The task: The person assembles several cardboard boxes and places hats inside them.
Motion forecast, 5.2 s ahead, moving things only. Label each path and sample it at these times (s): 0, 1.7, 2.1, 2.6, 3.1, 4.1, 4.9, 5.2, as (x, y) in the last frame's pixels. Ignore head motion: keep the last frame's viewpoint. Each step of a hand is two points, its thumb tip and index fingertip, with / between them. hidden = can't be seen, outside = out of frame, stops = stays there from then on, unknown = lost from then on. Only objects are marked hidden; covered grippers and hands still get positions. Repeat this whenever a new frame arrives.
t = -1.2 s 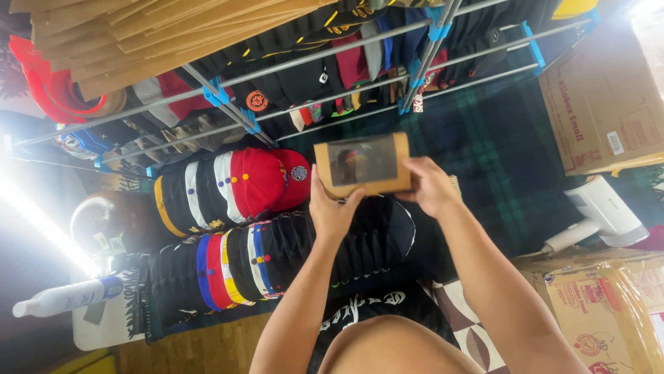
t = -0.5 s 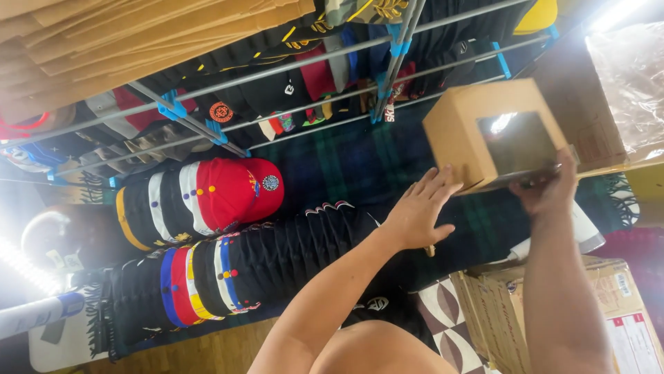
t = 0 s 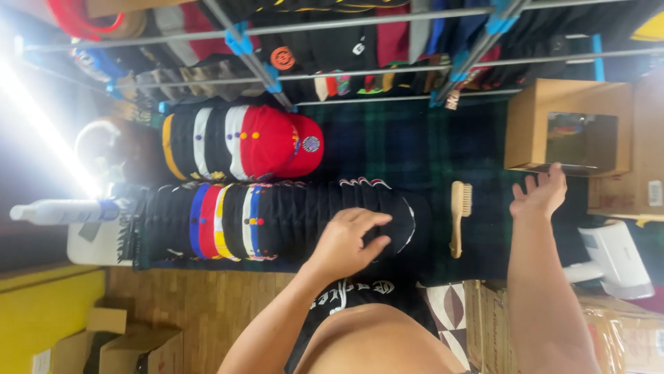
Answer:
brown cardboard window box: hidden outside outside outside (311, 174) (283, 150) (347, 128) (366, 168)
black cap with white lettering: (399, 222) (365, 216) (347, 222) (340, 240) stops
right hand: (559, 168)/(553, 169) (403, 217)/(427, 217) (372, 229)/(387, 211) (383, 208)/(402, 182) (280, 259)/(306, 191) (300, 208)/(316, 179) (395, 170)/(392, 160) (428, 202)/(422, 199)

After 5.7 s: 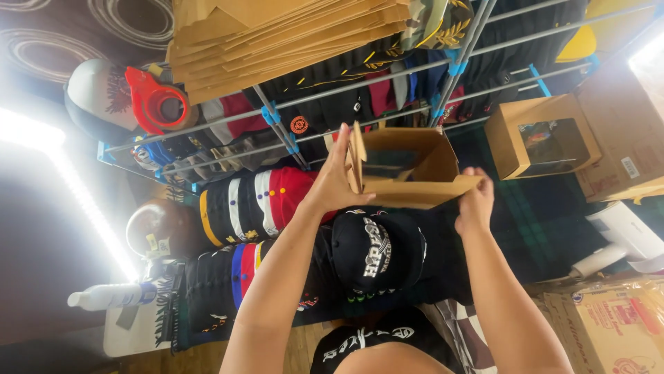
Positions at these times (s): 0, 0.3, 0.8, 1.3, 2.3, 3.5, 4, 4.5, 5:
brown cardboard window box: (410, 168) (405, 168) (418, 154) (394, 167) (393, 172) (388, 177) (381, 172) stops
left hand: (373, 199)/(342, 122) (374, 206)/(356, 138) (374, 200)/(352, 126) (368, 196)/(349, 136) (391, 181)/(385, 170) (370, 177)/(371, 158) (364, 183)/(347, 152) (362, 173)/(349, 156) (369, 179)/(366, 151)
right hand: (465, 170)/(473, 168) (436, 171)/(452, 136) (467, 134)/(471, 103) (436, 158)/(441, 123) (437, 163)/(440, 127) (409, 168)/(410, 155) (401, 168)/(386, 142) (381, 183)/(388, 172) (380, 185)/(390, 172)

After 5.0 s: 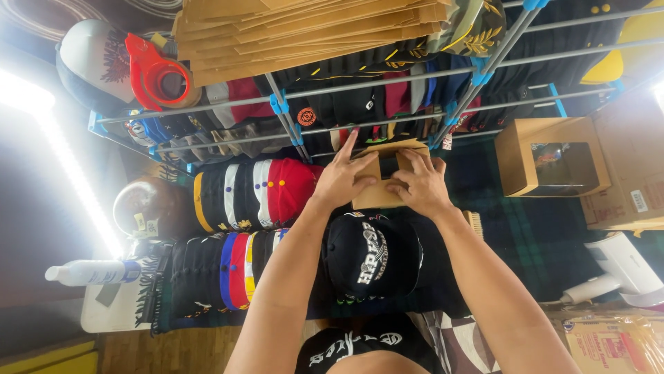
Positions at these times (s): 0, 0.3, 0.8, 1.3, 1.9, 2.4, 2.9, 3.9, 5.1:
brown cardboard window box: (386, 175) (386, 175) (392, 177) (390, 175) (390, 177) (391, 174) (394, 176) (456, 196) (457, 178)
left hand: (375, 181)/(375, 153) (374, 176)/(361, 158) (378, 177)/(365, 150) (379, 171)/(378, 147) (393, 188)/(385, 154) (390, 210)/(388, 158) (386, 209)/(391, 160) (410, 194)/(410, 136) (409, 170)/(402, 125)
right hand: (384, 188)/(396, 176) (384, 191)/(395, 180) (405, 171)/(423, 145) (400, 164)/(405, 145) (396, 167)/(400, 148) (389, 165)/(401, 147) (409, 161)/(423, 138) (483, 165)/(459, 154) (453, 191)/(436, 188)

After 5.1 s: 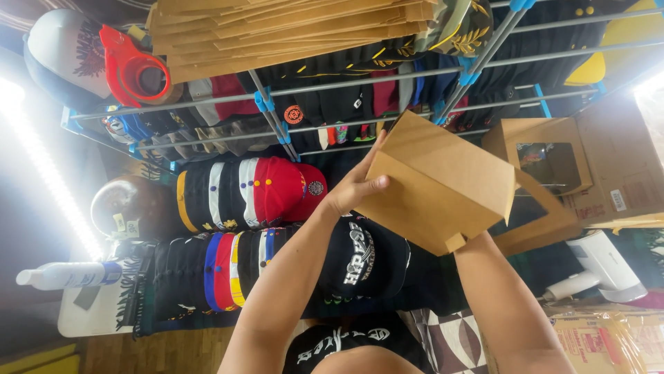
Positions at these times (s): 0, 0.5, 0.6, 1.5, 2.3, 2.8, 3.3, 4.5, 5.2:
brown cardboard window box: (441, 185) (469, 173) (447, 175) (388, 178) (371, 176) (372, 174) (356, 182) (367, 175) (375, 175)
black cap with white lettering: (365, 258) (365, 258) (365, 258) (365, 258) (365, 258) (353, 259) (381, 181) (361, 184) (360, 194)
left hand: (393, 178)/(387, 131) (415, 192)/(393, 132) (439, 211)/(421, 135) (347, 191)/(345, 180) (330, 190)/(336, 151) (333, 180)/(335, 149) (334, 187)/(339, 155) (340, 200)/(339, 179) (332, 204)/(339, 161)
right hand: (438, 197)/(421, 193) (432, 208)/(421, 202) (421, 201)/(412, 196) (395, 206)/(398, 189) (421, 182)/(422, 171) (402, 266)/(374, 265) (437, 211)/(419, 200) (388, 179)/(376, 171) (350, 199)/(363, 195)

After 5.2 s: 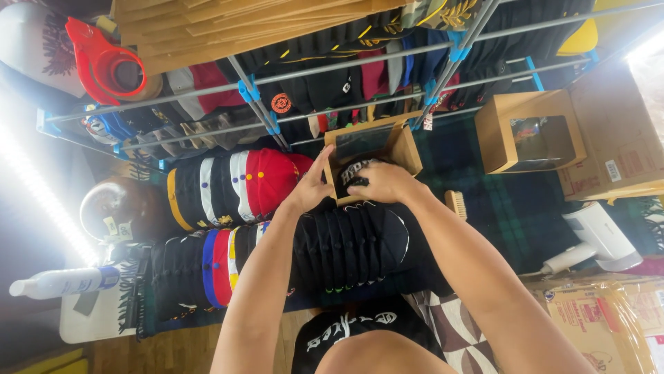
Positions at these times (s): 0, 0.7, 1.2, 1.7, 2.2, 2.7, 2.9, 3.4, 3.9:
black cap with white lettering: (358, 175) (374, 164) stops
left hand: (329, 188)/(334, 144) (346, 174)/(310, 131) (355, 179)/(343, 150) (353, 186)/(343, 157) (347, 187)/(342, 168) (343, 193)/(345, 180) (341, 196)/(343, 180) (379, 191)/(367, 177) (354, 177)/(318, 166)
right hand: (348, 182)/(361, 177) (404, 151)/(417, 132) (401, 149)/(406, 143) (414, 173)/(406, 148) (407, 170)/(404, 162) (408, 177)/(410, 169) (406, 177)/(408, 168) (402, 184)/(409, 170) (405, 176)/(428, 163)

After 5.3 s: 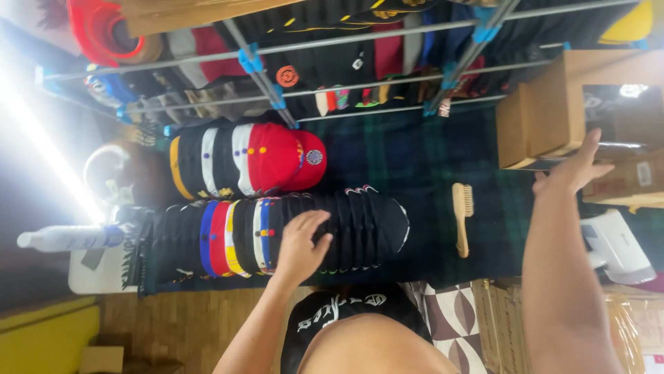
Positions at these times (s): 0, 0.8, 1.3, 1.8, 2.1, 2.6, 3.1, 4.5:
brown cardboard window box: hidden hidden outside outside (369, 83) (374, 198) (364, 184) (414, 127)
left hand: (331, 234)/(331, 214) (283, 183)/(272, 161) outside (263, 85)/(279, 69) (320, 191)/(329, 187) (335, 221)/(311, 197) (338, 201)/(302, 154) (260, 131)/(257, 102)
right hand: (589, 132)/(608, 165) (407, 227)/(431, 226) (409, 229)/(432, 225) (439, 191)/(441, 181) (458, 210)/(458, 118) (402, 223)/(405, 201) (408, 222)/(418, 171) (471, 150)/(478, 133)

